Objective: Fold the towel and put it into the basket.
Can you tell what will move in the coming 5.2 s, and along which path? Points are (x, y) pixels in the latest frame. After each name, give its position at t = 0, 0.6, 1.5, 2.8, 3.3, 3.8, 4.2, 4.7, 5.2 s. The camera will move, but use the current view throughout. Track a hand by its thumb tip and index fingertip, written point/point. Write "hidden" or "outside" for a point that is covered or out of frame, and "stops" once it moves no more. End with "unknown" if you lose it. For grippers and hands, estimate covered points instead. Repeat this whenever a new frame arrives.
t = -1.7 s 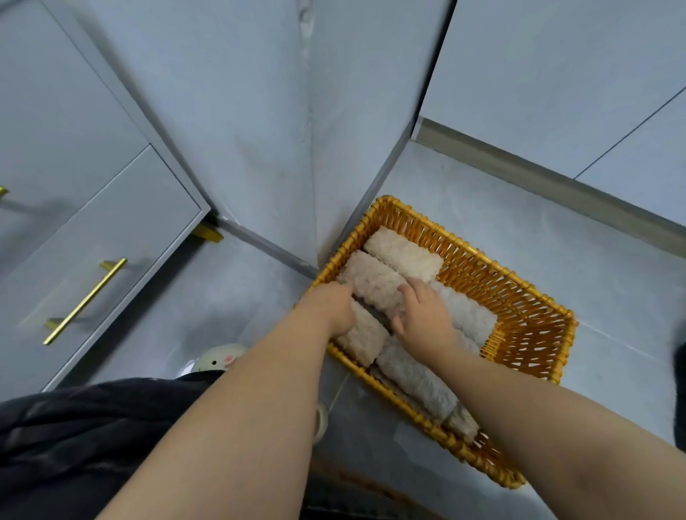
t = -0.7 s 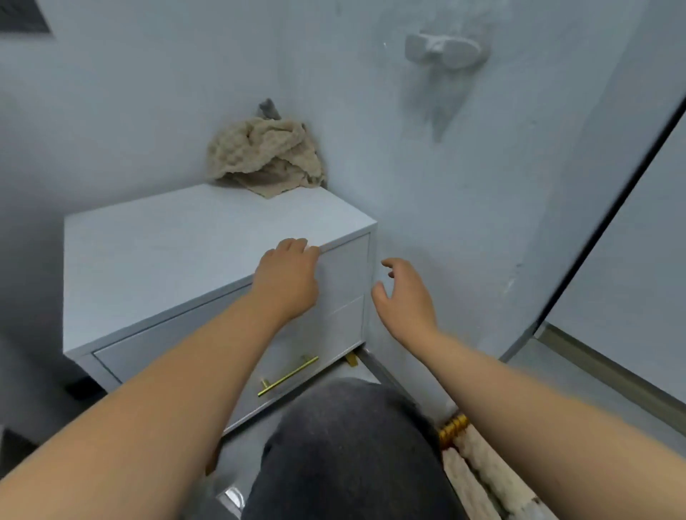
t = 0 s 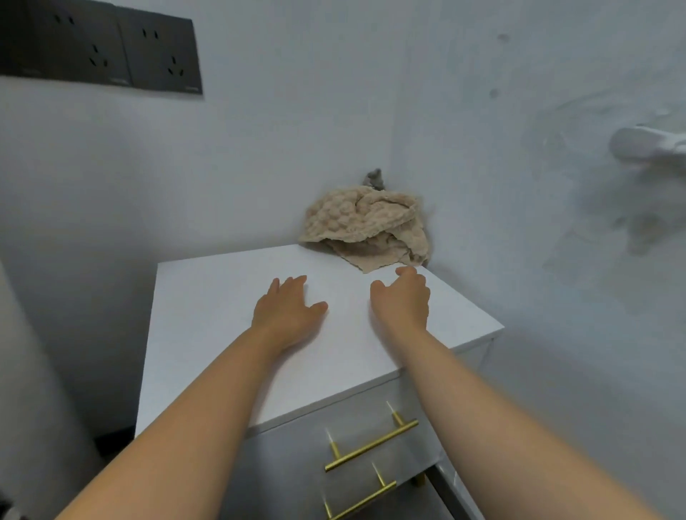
beige textured towel: (359, 214) (359, 214) (371, 214) (369, 327) (354, 342) (361, 336) (358, 333) (360, 321) (360, 319)
left hand: (321, 298)/(303, 271) (294, 277)/(292, 246) (337, 217)/(322, 204) (271, 234)/(257, 223) (332, 318)/(322, 292) (334, 313)/(336, 307) (350, 441)/(369, 337) (348, 414)/(370, 367) (346, 344)/(347, 372)
right hand: (381, 283)/(398, 268) (364, 244)/(375, 221) (382, 113)/(368, 94) (433, 193)/(445, 187) (380, 310)/(380, 313) (432, 332)/(431, 309) (429, 376)/(429, 371) (464, 327)/(476, 310) (402, 300)/(398, 316)

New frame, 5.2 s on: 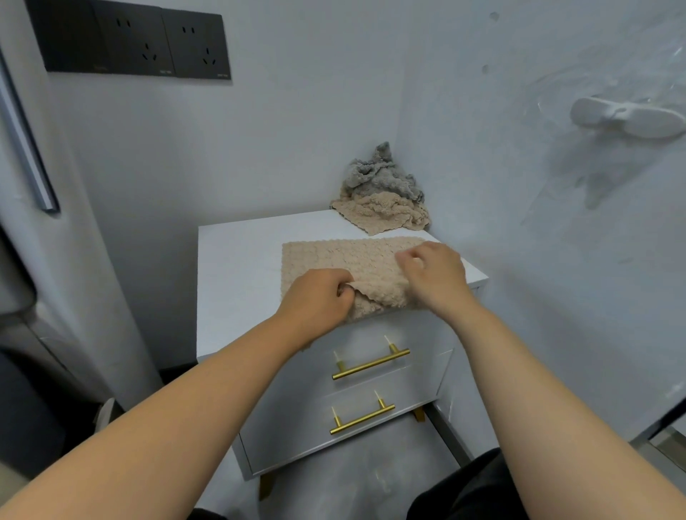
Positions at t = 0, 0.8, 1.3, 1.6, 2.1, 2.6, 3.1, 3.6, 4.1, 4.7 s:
beige textured towel: (367, 274) (365, 279) (363, 279) (363, 279) (359, 284) (363, 275) (364, 283) (358, 303) (375, 142) (364, 278)
left hand: (349, 283)/(349, 302) (323, 308)/(338, 305) (303, 269)/(302, 283) (295, 263)/(292, 282) (272, 259)/(270, 276) (267, 250)/(264, 268) (276, 250)/(282, 268) (297, 196)/(306, 197) (268, 77)/(280, 88) (278, 250)/(285, 259)
right hand: (393, 248)/(393, 265) (429, 289)/(417, 282) (453, 290)/(447, 282) (453, 288)/(451, 281) (419, 314)/(421, 294) (454, 263)/(449, 251) (423, 280)/(425, 286) (439, 211)/(425, 211) (476, 87)/(470, 111) (449, 277)/(445, 282)

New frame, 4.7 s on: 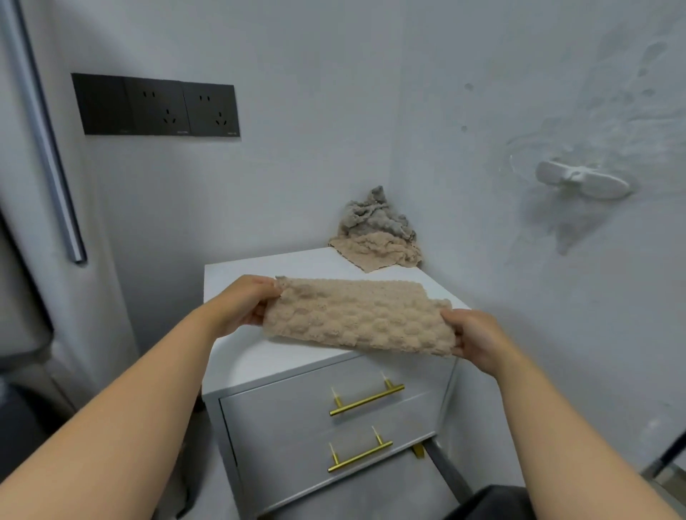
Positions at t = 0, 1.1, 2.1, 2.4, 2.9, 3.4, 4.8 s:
beige textured towel: (359, 316) (352, 308) (347, 329) (355, 341) (358, 341) (358, 327) (360, 331)
left hand: (279, 292)/(286, 300) (293, 268)/(296, 253) (311, 281)/(313, 277) (344, 305)/(345, 285) (340, 292)/(335, 283) (327, 278)/(323, 266) (320, 285)/(321, 276)
right hand: (439, 315)/(435, 320) (424, 287)/(425, 279) (370, 317)/(382, 293) (378, 326)/(369, 293) (379, 286)/(389, 259) (371, 271)/(371, 249) (382, 283)/(380, 278)

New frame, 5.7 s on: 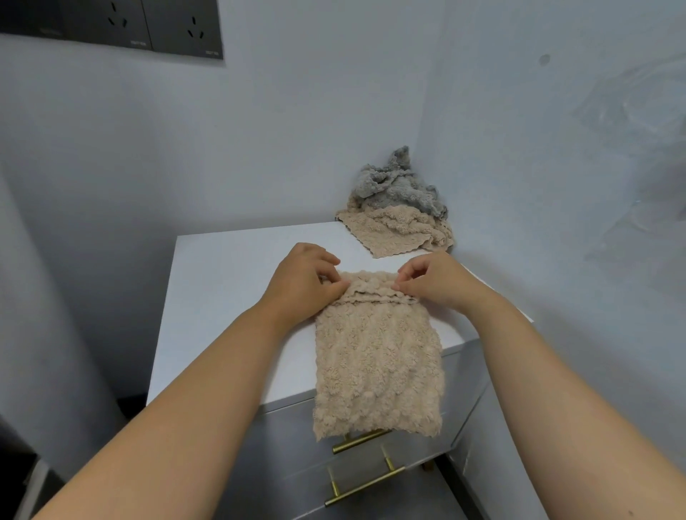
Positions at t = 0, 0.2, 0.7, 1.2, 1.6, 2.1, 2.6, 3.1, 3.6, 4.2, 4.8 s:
beige textured towel: (377, 352) (377, 351) (375, 350) (370, 332) (369, 321) (370, 331) (374, 334) (375, 336) (371, 312) (371, 305) (368, 288)
left hand: (347, 280)/(342, 286) (345, 288)/(340, 287) (342, 299)/(329, 275) (326, 282)/(319, 268) (324, 281)/(326, 265) (292, 278)/(331, 288) (366, 304)/(351, 299) (365, 309)/(342, 295) (350, 275)/(326, 262) (345, 283)/(320, 279) (338, 284)/(327, 264)
right hand: (388, 286)/(397, 290) (397, 291)/(399, 292) (396, 298)/(413, 291) (391, 284)/(401, 272) (395, 283)/(403, 267) (402, 313)/(404, 292) (392, 296)/(407, 302) (391, 314)/(395, 301) (386, 279)/(385, 275) (385, 275)/(393, 281) (395, 294)/(387, 266)

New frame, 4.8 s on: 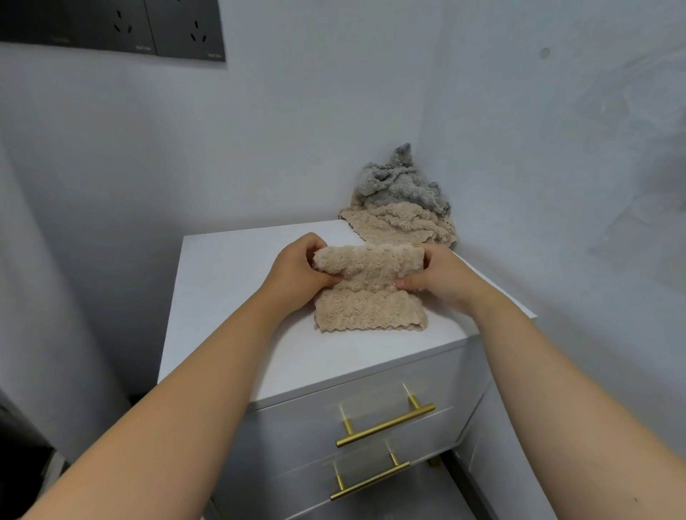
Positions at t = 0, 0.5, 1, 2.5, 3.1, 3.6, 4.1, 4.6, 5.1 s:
beige textured towel: (370, 284) (369, 305) (376, 316) outside outside outside outside outside outside
left hand: (340, 280)/(329, 261) (345, 298)/(332, 293) (358, 319)/(348, 293) outside outside outside outside outside outside
right hand: (397, 290)/(389, 263) (402, 303)/(391, 289) (395, 319)/(391, 299) outside/(630, 509) outside outside outside outside outside

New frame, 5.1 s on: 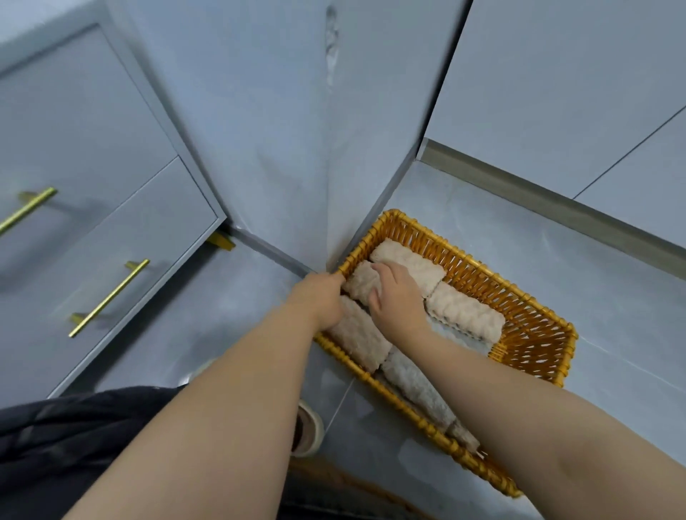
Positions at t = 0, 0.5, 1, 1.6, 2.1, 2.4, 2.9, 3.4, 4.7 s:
left hand: (341, 298)/(340, 287) (190, 207)/(194, 180) outside outside outside outside outside outside outside
right hand: (374, 290)/(374, 269) (243, 203)/(242, 166) outside outside outside outside outside outside outside

